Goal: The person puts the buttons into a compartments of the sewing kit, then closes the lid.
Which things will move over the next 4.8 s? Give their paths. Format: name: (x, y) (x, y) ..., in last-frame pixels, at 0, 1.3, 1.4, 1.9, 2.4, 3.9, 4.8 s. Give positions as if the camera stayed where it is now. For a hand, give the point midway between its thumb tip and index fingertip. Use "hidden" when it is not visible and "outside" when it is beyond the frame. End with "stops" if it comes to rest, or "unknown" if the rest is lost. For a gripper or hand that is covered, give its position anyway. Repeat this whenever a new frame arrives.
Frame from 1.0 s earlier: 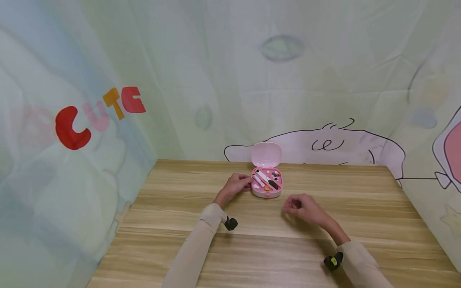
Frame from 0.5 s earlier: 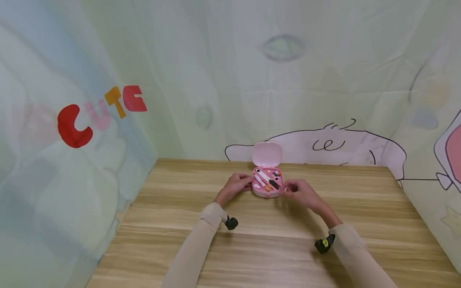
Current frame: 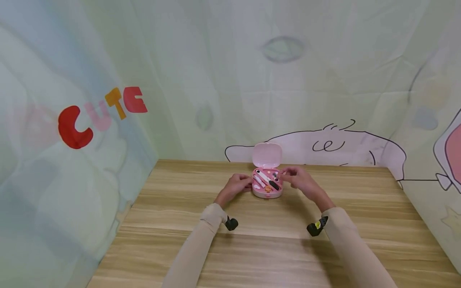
right hand: (269, 175) (269, 163) (269, 162) (273, 155) (274, 150) (274, 154) (274, 163)

